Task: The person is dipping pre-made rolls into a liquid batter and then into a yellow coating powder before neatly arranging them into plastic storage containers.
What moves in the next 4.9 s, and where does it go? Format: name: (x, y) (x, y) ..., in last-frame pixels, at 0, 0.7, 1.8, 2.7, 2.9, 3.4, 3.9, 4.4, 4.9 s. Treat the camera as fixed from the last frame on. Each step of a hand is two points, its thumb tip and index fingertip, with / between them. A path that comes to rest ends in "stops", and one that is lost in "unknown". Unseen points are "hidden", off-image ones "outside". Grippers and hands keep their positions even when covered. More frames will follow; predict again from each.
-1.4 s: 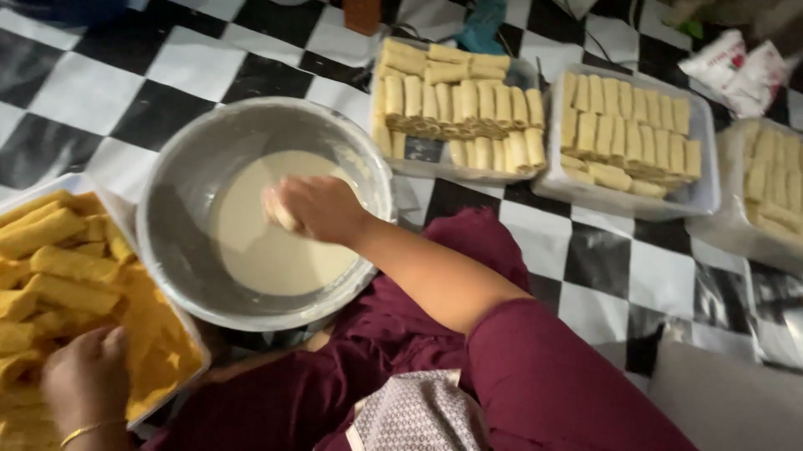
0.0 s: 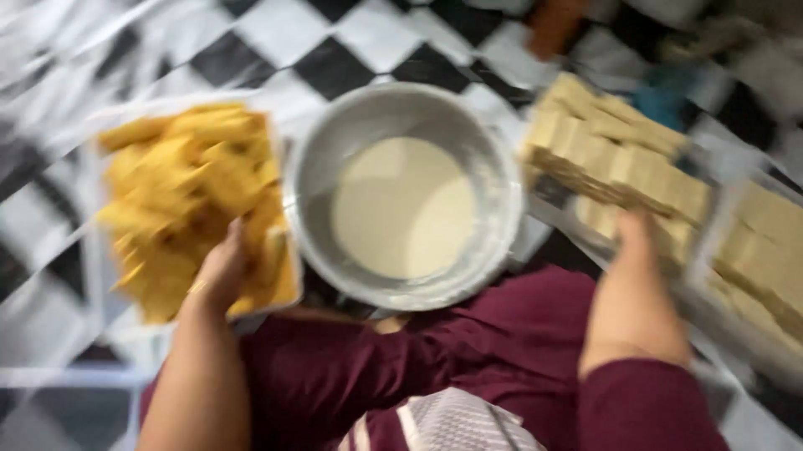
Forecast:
rolled pastry: (272, 254) hidden (185, 242) hidden hidden hidden hidden hidden hidden
rolled pastry: hidden (597, 195) (401, 205) (261, 281) (283, 248) (269, 240) (269, 240) (279, 222) (241, 196)
rolled pastry: hidden hidden hidden hidden hidden hidden hidden (556, 165) (414, 199)
left hand: (234, 224)/(252, 256) (276, 241)/(253, 237) (209, 241)/(189, 248) (268, 229)/(278, 243) (293, 232)/(288, 238) (259, 217)/(246, 247) (237, 220)/(254, 218) (286, 241)/(271, 228) (250, 200)/(233, 188)
right hand: (619, 210)/(631, 214) (603, 171)/(618, 176) (401, 193)/(408, 180) (301, 240)/(290, 236) (298, 225)/(294, 218) (553, 165)/(556, 163) (543, 170)/(540, 172) (567, 149)/(554, 156) (419, 212)/(416, 196)

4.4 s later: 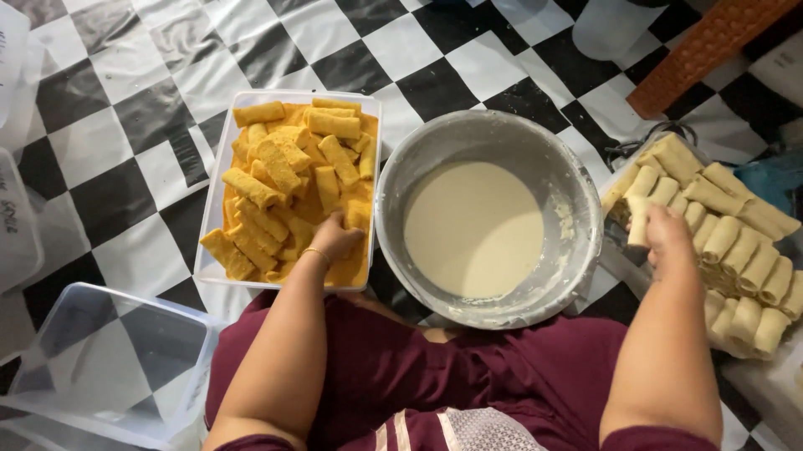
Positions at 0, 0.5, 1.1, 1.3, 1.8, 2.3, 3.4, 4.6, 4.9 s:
rolled pastry: (358, 215) (335, 185) (330, 157) stops
rolled pastry: (639, 223) (482, 223) (505, 200) (521, 220) (350, 231) (337, 215) (359, 217) (319, 119) (319, 119)
rolled pastry: hidden hidden hidden hidden hidden hidden (621, 197) (504, 194) (516, 213)
left hand: (358, 235)/(346, 219) (343, 190)/(329, 177) (367, 244)/(364, 222) (359, 250)/(347, 238) (321, 211)/(333, 230) (339, 209)/(315, 213) (367, 233)/(358, 219) (339, 198)/(336, 191) (380, 254)/(347, 237)
right hand: (655, 209)/(639, 213) (485, 237)/(484, 221) (486, 203)/(493, 182) (512, 236)/(516, 219) (353, 217)/(349, 214) (639, 194)/(644, 190) (601, 196)/(610, 197) (483, 198)/(491, 182) (510, 228)/(518, 202)

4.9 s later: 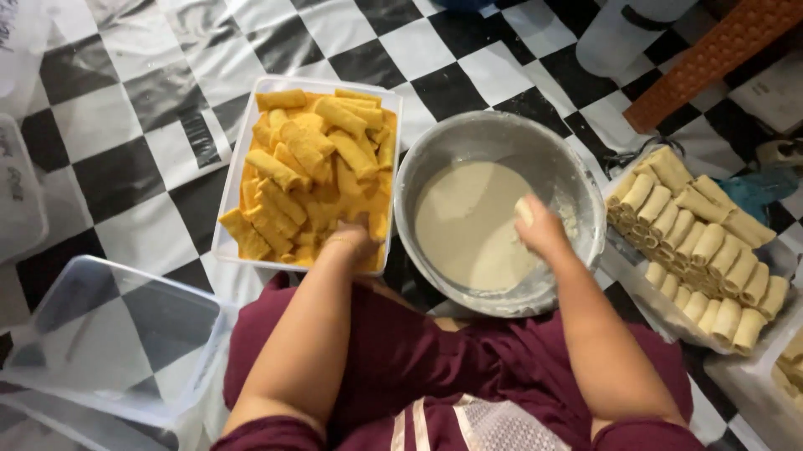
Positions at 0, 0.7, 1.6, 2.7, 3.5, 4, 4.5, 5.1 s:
rolled pastry: (524, 210) (360, 213) (365, 205) hidden (358, 237) stops
left hand: (390, 246)/(356, 230) (373, 231)/(359, 217) (361, 194)/(356, 200) (362, 195)/(362, 191) (278, 184)/(256, 170) (191, 352)/(176, 345) (253, 147)/(236, 172) (209, 216)/(198, 190)
right hand: (518, 225)/(526, 199) (440, 199)/(436, 188) (508, 232)/(505, 224) (506, 239)/(501, 227) (513, 251)/(509, 240) (515, 251)/(513, 239) (518, 258)/(517, 248) (516, 258)/(514, 248)

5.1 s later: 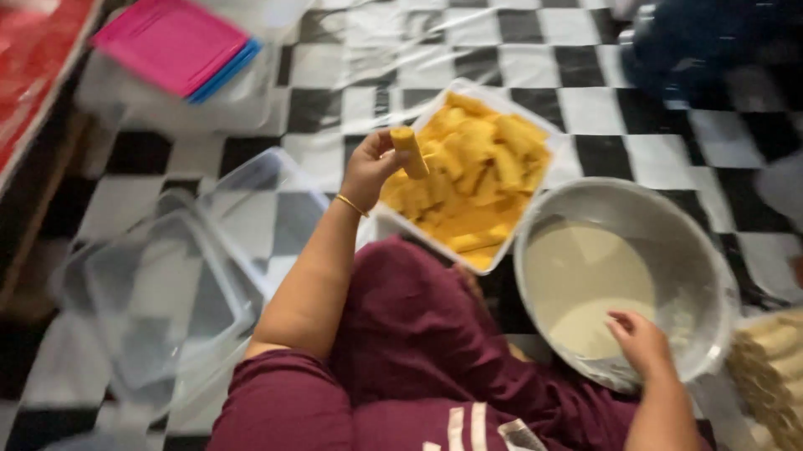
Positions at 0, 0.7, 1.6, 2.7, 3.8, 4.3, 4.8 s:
yellow crumb-coated roll: (408, 150) (292, 268) (288, 276) stops
yellow crumb-coated roll: hidden hidden (390, 176) (281, 263) stops
yellow crumb-coated roll: hidden hidden hidden hidden (420, 196) (283, 199) (279, 245)
left hand: (404, 156)/(403, 135) (297, 278)/(299, 263) (393, 188)/(375, 178) (290, 269)/(275, 269) (415, 208)/(419, 187) (285, 213)/(282, 198) (282, 260)/(273, 235)
right hand: (612, 326)/(613, 317) (606, 317)/(608, 310) (597, 323)/(600, 318) (595, 319)/(595, 316) (592, 315)/(594, 307) (604, 320)/(606, 314) (602, 319)/(604, 313)

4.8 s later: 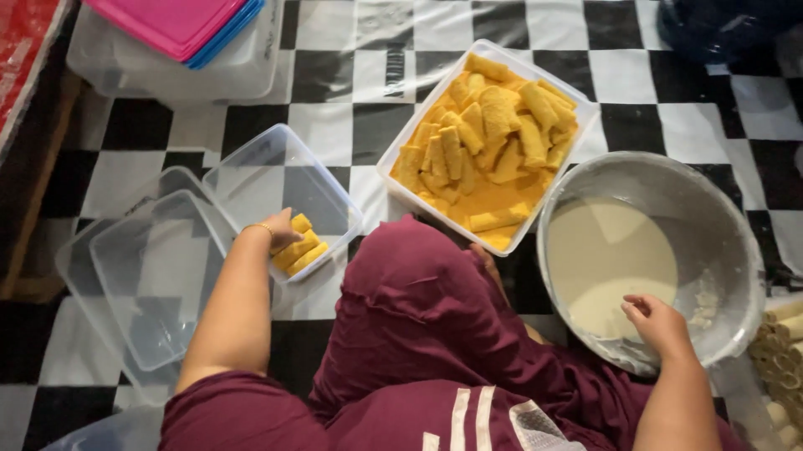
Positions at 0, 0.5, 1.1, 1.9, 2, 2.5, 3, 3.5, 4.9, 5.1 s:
yellow crumb-coated roll: hidden hidden (428, 159) (281, 214) (283, 213) (280, 216) (277, 219) stops
left hand: (298, 242)/(289, 215) (418, 163)/(395, 158) (419, 169)/(417, 159) (276, 224)/(278, 213) (278, 220)/(279, 218) (299, 224)/(284, 213) (292, 224)/(295, 221) (289, 202)/(290, 207) (284, 176)/(283, 180) (383, 132)/(392, 123)

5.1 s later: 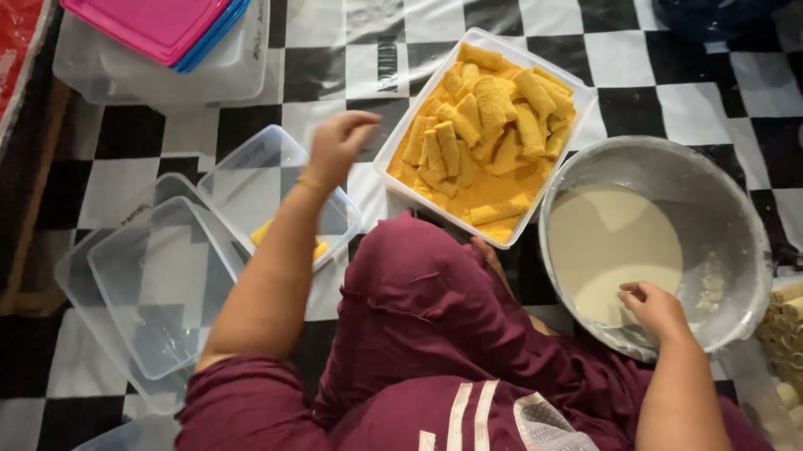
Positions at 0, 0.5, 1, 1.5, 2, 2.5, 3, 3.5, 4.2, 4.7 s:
yellow crumb-coated roll: hidden (432, 152) (327, 155) (261, 215) (256, 219) stops
yellow crumb-coated roll: hidden hidden hidden hidden hidden (417, 135) (412, 136) (243, 179) (238, 208) (238, 208)
left hand: (368, 130)/(377, 120) (435, 169)/(419, 149) (322, 154)/(328, 127) (251, 220)/(260, 211) (417, 155)/(418, 146) (422, 153)/(405, 150) (416, 162)/(411, 158) (252, 189)/(245, 178) (359, 148)/(362, 137) (406, 167)/(405, 149)
right hand: (624, 297)/(626, 291) (613, 299)/(615, 291) (619, 299)/(621, 293) (623, 305)/(622, 298) (620, 301)/(621, 295) (613, 301)/(613, 293) (618, 300)/(620, 295) (616, 300)/(619, 296) (611, 302)/(614, 298) (607, 302)/(609, 295)

